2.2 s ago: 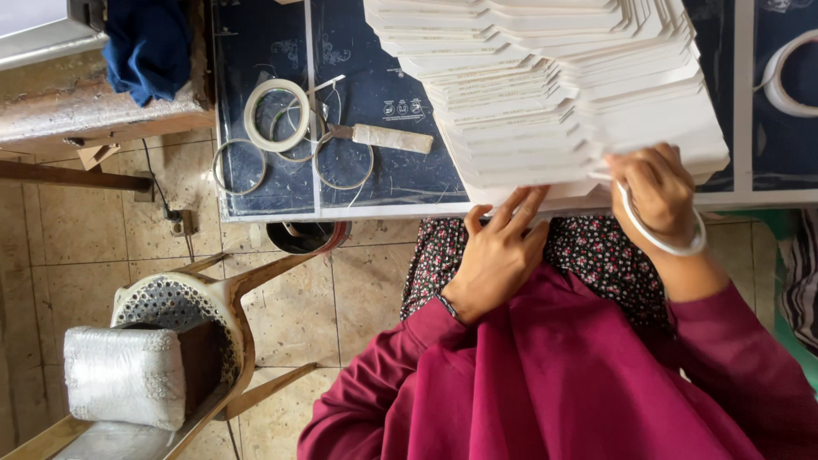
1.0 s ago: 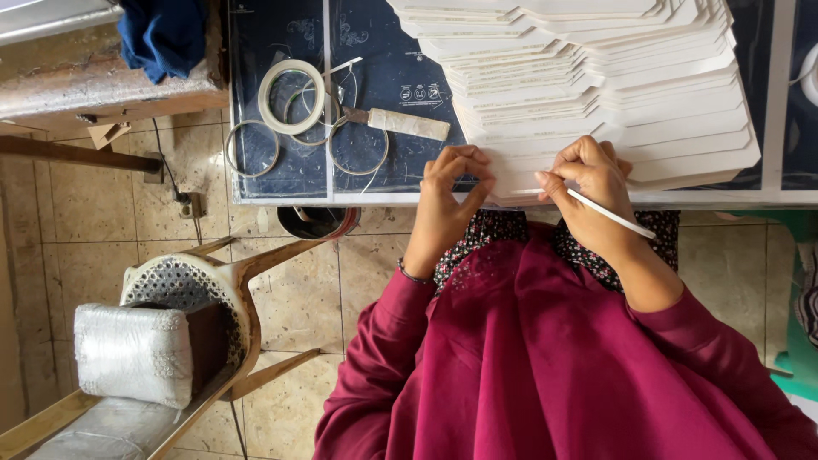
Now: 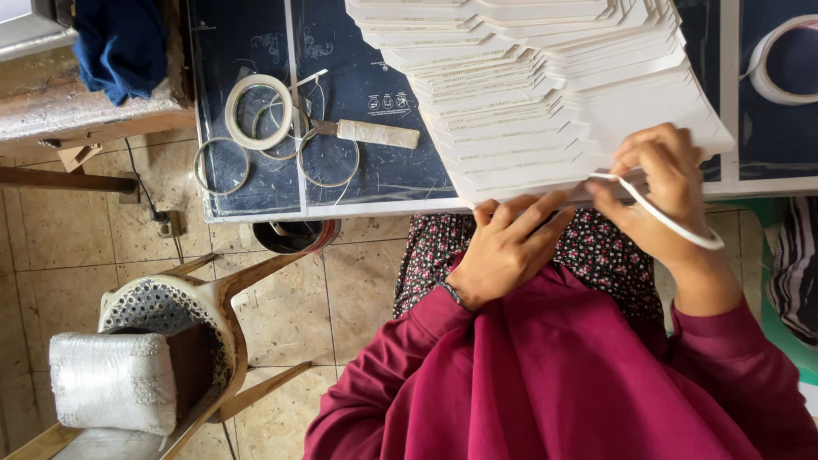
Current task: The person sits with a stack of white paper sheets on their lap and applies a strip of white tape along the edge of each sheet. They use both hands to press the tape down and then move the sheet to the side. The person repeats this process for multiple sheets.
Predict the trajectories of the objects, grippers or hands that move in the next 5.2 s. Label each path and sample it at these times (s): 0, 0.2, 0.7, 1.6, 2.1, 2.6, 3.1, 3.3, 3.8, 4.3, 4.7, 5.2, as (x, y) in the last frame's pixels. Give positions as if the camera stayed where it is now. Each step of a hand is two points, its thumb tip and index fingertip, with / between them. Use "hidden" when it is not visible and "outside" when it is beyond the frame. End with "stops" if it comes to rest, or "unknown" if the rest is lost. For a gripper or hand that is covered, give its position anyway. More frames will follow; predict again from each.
thin white tape roll: (670, 216) (660, 224) (667, 226) (569, 218) (660, 210) (669, 222) (678, 215) (659, 231) (599, 215) (614, 212) (645, 220) (657, 226)
left hand: (560, 240)/(573, 219) (539, 244)/(542, 226) (566, 172)/(553, 168) (477, 204)/(468, 196) (480, 202)/(479, 205) (545, 237)/(558, 206) (556, 176)/(557, 172) (569, 173)/(555, 169) (462, 166)/(458, 168) (477, 207)/(471, 203) (523, 216)/(531, 201) (537, 247)/(538, 239)
right hand: (592, 188)/(620, 185) (619, 164)/(618, 188) (613, 167)/(606, 157) (501, 182)/(516, 208) (574, 181)/(611, 195) (626, 167)/(624, 187) (613, 162)/(600, 158) (624, 173)/(625, 186) (526, 194)/(533, 213) (540, 186)/(562, 196) (568, 181)/(610, 195) (609, 160)/(620, 191)

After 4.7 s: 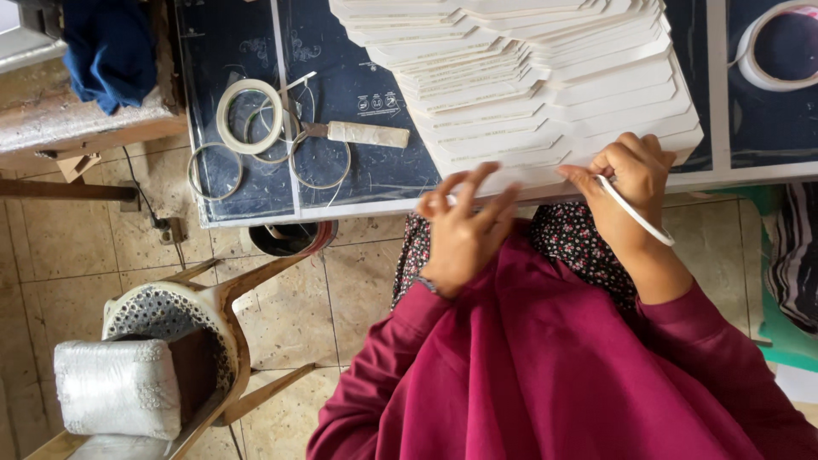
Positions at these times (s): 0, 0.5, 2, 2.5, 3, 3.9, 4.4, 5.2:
thin white tape roll: (635, 211) (647, 216) (565, 212) (641, 204) (646, 212) (666, 216) (564, 207) (648, 202)
left hand: (513, 211)/(520, 195) (528, 241)/(529, 232) (467, 203)/(457, 199) (506, 207)/(507, 197) (524, 236)/(526, 226) (542, 167)/(529, 159) (463, 199)/(454, 195) (555, 217)/(570, 190)
right hand: (558, 174)/(599, 187) (597, 151)/(608, 182) (497, 185)/(524, 201) (556, 175)/(599, 185) (606, 159)/(602, 176) (623, 155)/(616, 186) (493, 182)/(511, 202) (565, 181)/(599, 180)

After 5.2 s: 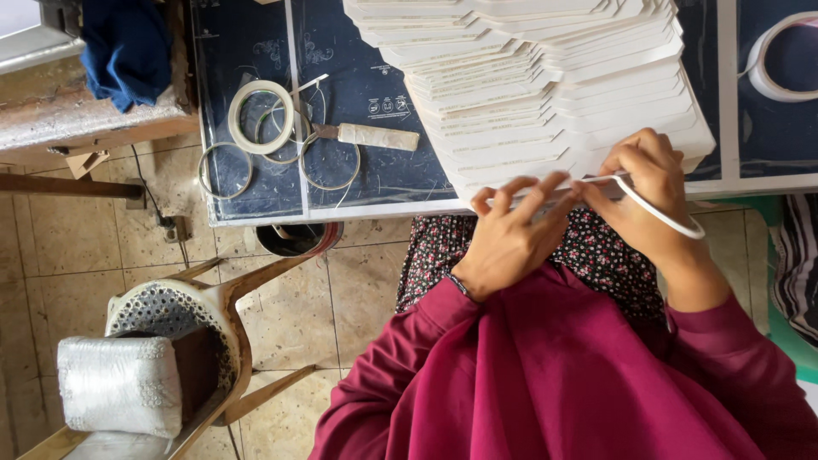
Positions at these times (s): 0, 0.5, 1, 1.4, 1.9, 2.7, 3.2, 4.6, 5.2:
thin white tape roll: (660, 210) (653, 196) (658, 224) (680, 214) (580, 212) (664, 216) (653, 203) (570, 216) (649, 215)
left hand: (566, 223)/(582, 196) (540, 232)/(533, 232) (564, 177)/(547, 171) (549, 160)/(547, 160) (476, 211)/(466, 206) (559, 228)/(584, 208) (542, 235)/(535, 238) (476, 211)/(466, 206) (534, 215)/(544, 196)
right hand: (576, 187)/(611, 187) (609, 161)/(599, 167) (614, 170)/(621, 184) (610, 163)/(603, 199) (509, 187)/(524, 208) (579, 188)/(613, 189) (611, 165)/(604, 169) (505, 188)/(521, 207) (568, 187)/(606, 195)

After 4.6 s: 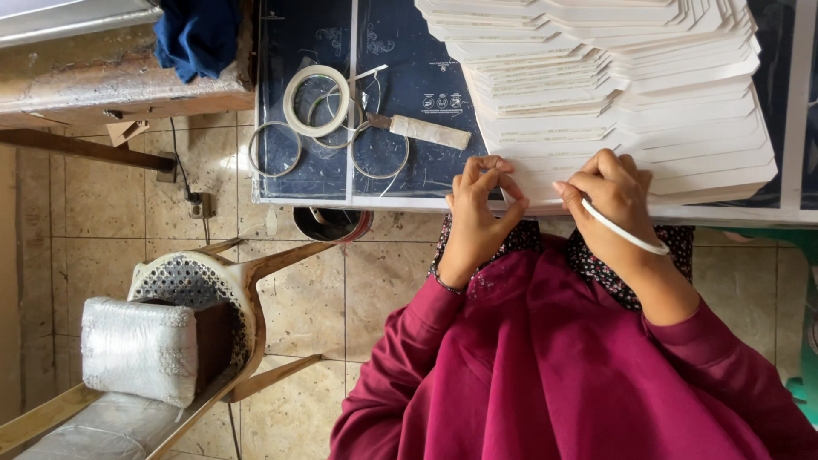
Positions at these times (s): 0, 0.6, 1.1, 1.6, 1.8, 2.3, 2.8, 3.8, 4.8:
thin white tape roll: (624, 227) (705, 235) (708, 240) (731, 243) (711, 247) (659, 225) (638, 232) (711, 237) (685, 230)
fanned stack of white paper sheets: (607, 96) (612, 93) (618, 95) (621, 99) (618, 93) (619, 111) (613, 112) (615, 105) (617, 114)
left hand: (528, 212)/(518, 207) (586, 222)/(599, 204) (582, 257)/(585, 248) (615, 189)/(603, 184) (621, 189)/(606, 183) (516, 178)/(518, 179) (524, 209)/(518, 204) (591, 252)/(596, 234) (548, 168)/(552, 155)
right hand: (558, 192)/(572, 213) (621, 199)/(661, 210) (669, 185)/(663, 195) (682, 181)/(676, 166) (680, 186)/(684, 207) (581, 198)/(582, 221) (564, 201)/(582, 206) (662, 172)/(664, 195) (604, 198)/(602, 222)

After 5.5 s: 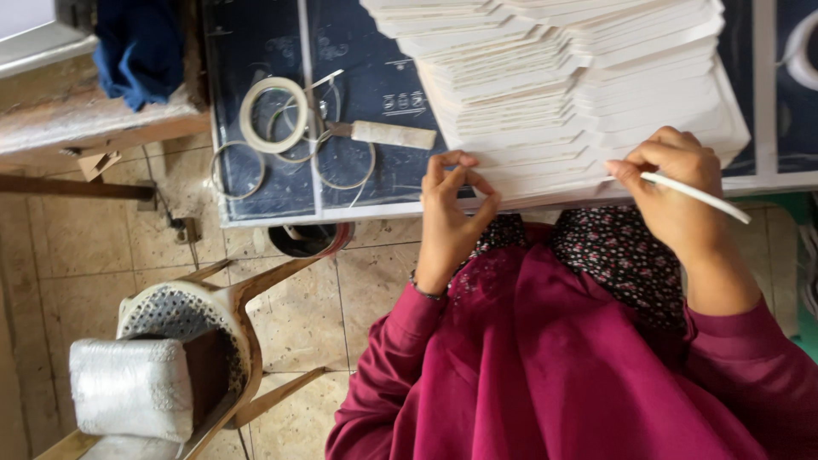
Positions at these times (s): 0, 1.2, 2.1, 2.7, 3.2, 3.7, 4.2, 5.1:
thin white tape roll: (695, 197) (722, 214) (607, 211) (698, 200) (708, 214) (721, 209) (721, 239) (689, 191)
left hand: (496, 202)/(490, 199) (580, 183)/(585, 169) (482, 195)/(479, 195) (505, 205)/(503, 208) (567, 235)/(580, 206) (581, 179)/(584, 169) (592, 171)/(578, 167) (501, 204)/(496, 201)
right hand: (610, 169)/(627, 183) (654, 159)/(638, 151) (532, 187)/(541, 209) (601, 178)/(638, 185) (659, 160)/(656, 177) (640, 164)/(632, 157) (711, 175)/(679, 206) (598, 174)/(622, 189)

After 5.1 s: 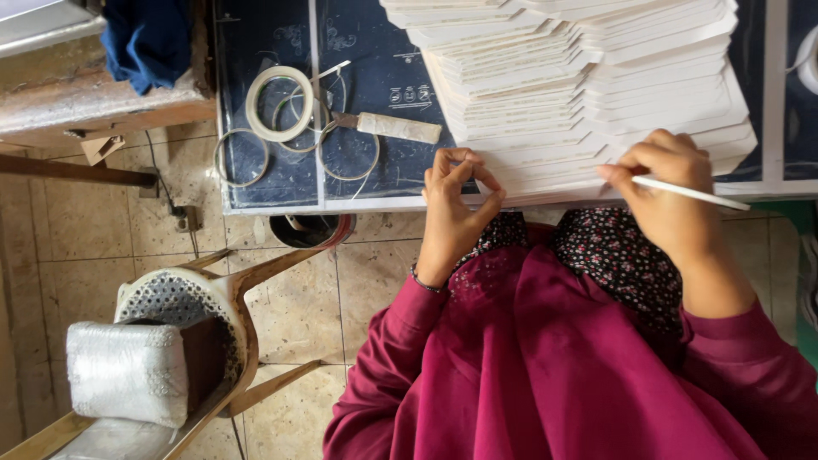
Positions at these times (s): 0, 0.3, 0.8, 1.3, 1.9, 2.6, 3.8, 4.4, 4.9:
thin white tape roll: (690, 193) (692, 202) (691, 209) (706, 220) (667, 207) (701, 193) (727, 221) outside hidden
fanned stack of white paper sheets: (583, 87) (583, 89) (585, 80) (587, 85) (594, 90) (584, 90) (587, 81) (580, 66) (573, 69)
left hand: (502, 201)/(497, 197) (539, 207)/(549, 198) (558, 239)/(562, 231) (601, 173)/(586, 169) (495, 158)/(496, 156) (502, 201)/(494, 197) (592, 179)/(586, 173) (581, 195)/(566, 165) (503, 209)/(454, 162)
right hand: (601, 174)/(624, 189) (596, 181)/(633, 191) (647, 155)/(644, 174) (653, 161)/(654, 171) (578, 179)/(577, 203) (613, 168)/(632, 182) (658, 163)/(639, 156) (756, 160)/(728, 160) unknown

